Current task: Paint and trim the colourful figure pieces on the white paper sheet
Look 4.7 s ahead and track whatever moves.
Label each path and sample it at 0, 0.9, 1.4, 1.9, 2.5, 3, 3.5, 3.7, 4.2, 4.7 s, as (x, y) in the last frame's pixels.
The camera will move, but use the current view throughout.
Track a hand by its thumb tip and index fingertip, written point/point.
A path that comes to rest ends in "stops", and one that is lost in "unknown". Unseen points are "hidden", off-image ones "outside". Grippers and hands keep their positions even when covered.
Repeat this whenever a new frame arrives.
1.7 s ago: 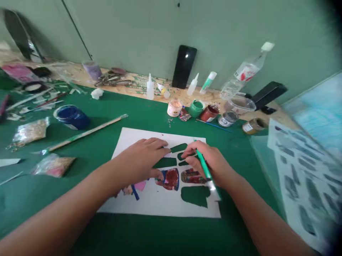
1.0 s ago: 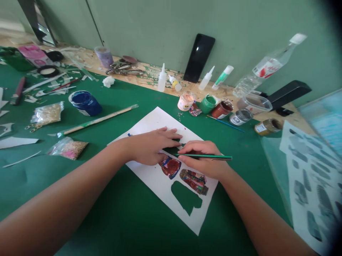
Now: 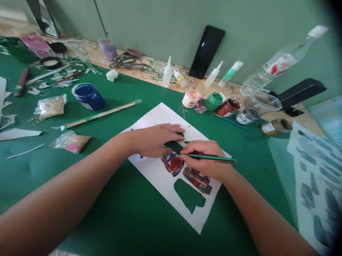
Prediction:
green craft knife: (207, 158) (210, 161) (211, 162) (211, 164) (212, 166) (214, 167) (215, 168) (216, 168) (218, 169) (221, 170)
right hand: (182, 156)/(184, 159) (184, 158)/(183, 161) (185, 159)/(185, 162) (187, 160)/(186, 165) (188, 162)/(188, 166) (188, 162)/(190, 166) (190, 162)/(193, 167) (191, 163)/(193, 168) (193, 164)/(193, 170) (195, 164)/(196, 170)

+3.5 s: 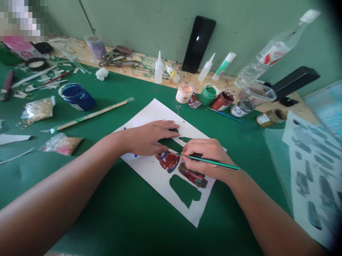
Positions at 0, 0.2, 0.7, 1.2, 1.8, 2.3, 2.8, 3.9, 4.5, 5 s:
white paper sheet with painted figures: (168, 159) (168, 159) (168, 159) (168, 159) (168, 158) (168, 158) (168, 157) (176, 159) stops
green craft knife: (209, 161) (209, 162) (212, 163) (215, 163) (217, 165) (228, 148) (200, 171) (210, 153) (210, 155) (211, 157)
right hand: (184, 157)/(187, 163) (185, 158)/(188, 163) (187, 159)/(187, 165) (189, 159)/(190, 165) (189, 159)/(194, 165) (196, 143)/(199, 148) (183, 158)/(178, 155) (183, 154)/(181, 154) (182, 155)/(181, 157) (183, 156)/(183, 159)

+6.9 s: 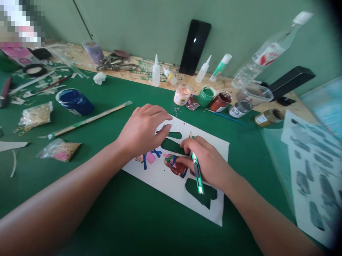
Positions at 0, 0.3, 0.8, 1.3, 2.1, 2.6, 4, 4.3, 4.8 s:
white paper sheet with painted figures: (175, 162) (175, 161) (190, 159) (202, 151) (187, 135) (188, 138) (179, 161) stops
green craft knife: (197, 168) (194, 176) (202, 164) (228, 159) (241, 177) (233, 176) (222, 151) (213, 149) (206, 152)
left hand: (169, 125)/(172, 121) (171, 126)/(172, 130) (162, 117)/(164, 122) (189, 195)/(168, 200) (195, 141)/(184, 118) (196, 142)/(190, 122) (168, 147)/(175, 140) (168, 148)/(179, 134) (172, 148)/(179, 135)
right hand: (179, 158)/(185, 155) (177, 165)/(186, 162) (190, 158)/(198, 151) (199, 154)/(215, 143) (205, 146)/(220, 151) (206, 146)/(222, 155) (187, 145)/(184, 145) (183, 146)/(187, 155) (180, 153)/(179, 153)

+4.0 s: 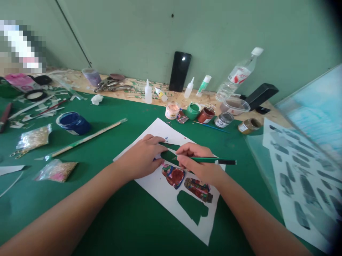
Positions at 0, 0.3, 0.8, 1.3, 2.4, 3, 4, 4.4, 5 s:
green craft knife: (207, 160) (201, 158) (195, 161) (193, 161) (194, 165) (195, 166) (198, 166) stops
left hand: (162, 159)/(168, 152) (162, 160)/(172, 146) (166, 160)/(172, 147) (166, 160)/(173, 142) unknown
right hand: (178, 157)/(175, 156) (175, 157)/(179, 166) (173, 164)/(172, 164) (171, 164)/(171, 165) (172, 167)/(171, 169) (173, 166)/(172, 170) (175, 168)/(174, 169) stops

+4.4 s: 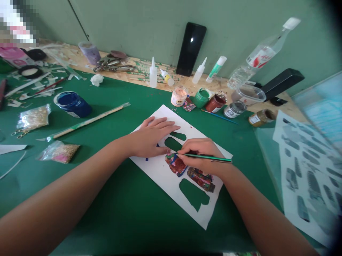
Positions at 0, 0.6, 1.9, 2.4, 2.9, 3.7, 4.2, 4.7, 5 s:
white paper sheet with painted figures: hidden hidden (178, 164) (172, 171) (169, 170) stops
green craft knife: (205, 157) (206, 158) (211, 156) (222, 157) (194, 146) (190, 145) (189, 147) stops
right hand: (180, 157)/(179, 159) (180, 157)/(180, 159) (183, 152)/(183, 154) (185, 156)/(187, 159) (168, 149)/(168, 151) (166, 151)/(165, 150) (164, 153)/(164, 153) stops

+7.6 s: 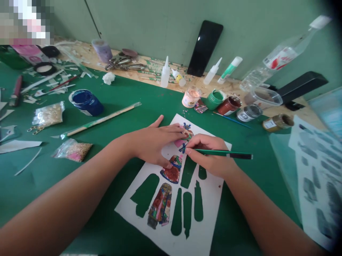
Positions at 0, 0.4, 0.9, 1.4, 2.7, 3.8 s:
green craft knife: (220, 153) (217, 148) (212, 147) (210, 147) (214, 155) (217, 158)
left hand: (172, 166)/(188, 135) (175, 158)/(182, 137) (176, 152)/(183, 139) (177, 153)/(187, 138) stops
right hand: (187, 150)/(188, 152) (189, 143)/(191, 149) (186, 151)/(186, 152) (185, 152)/(185, 152) (187, 152)/(190, 157) (189, 155)/(192, 159)

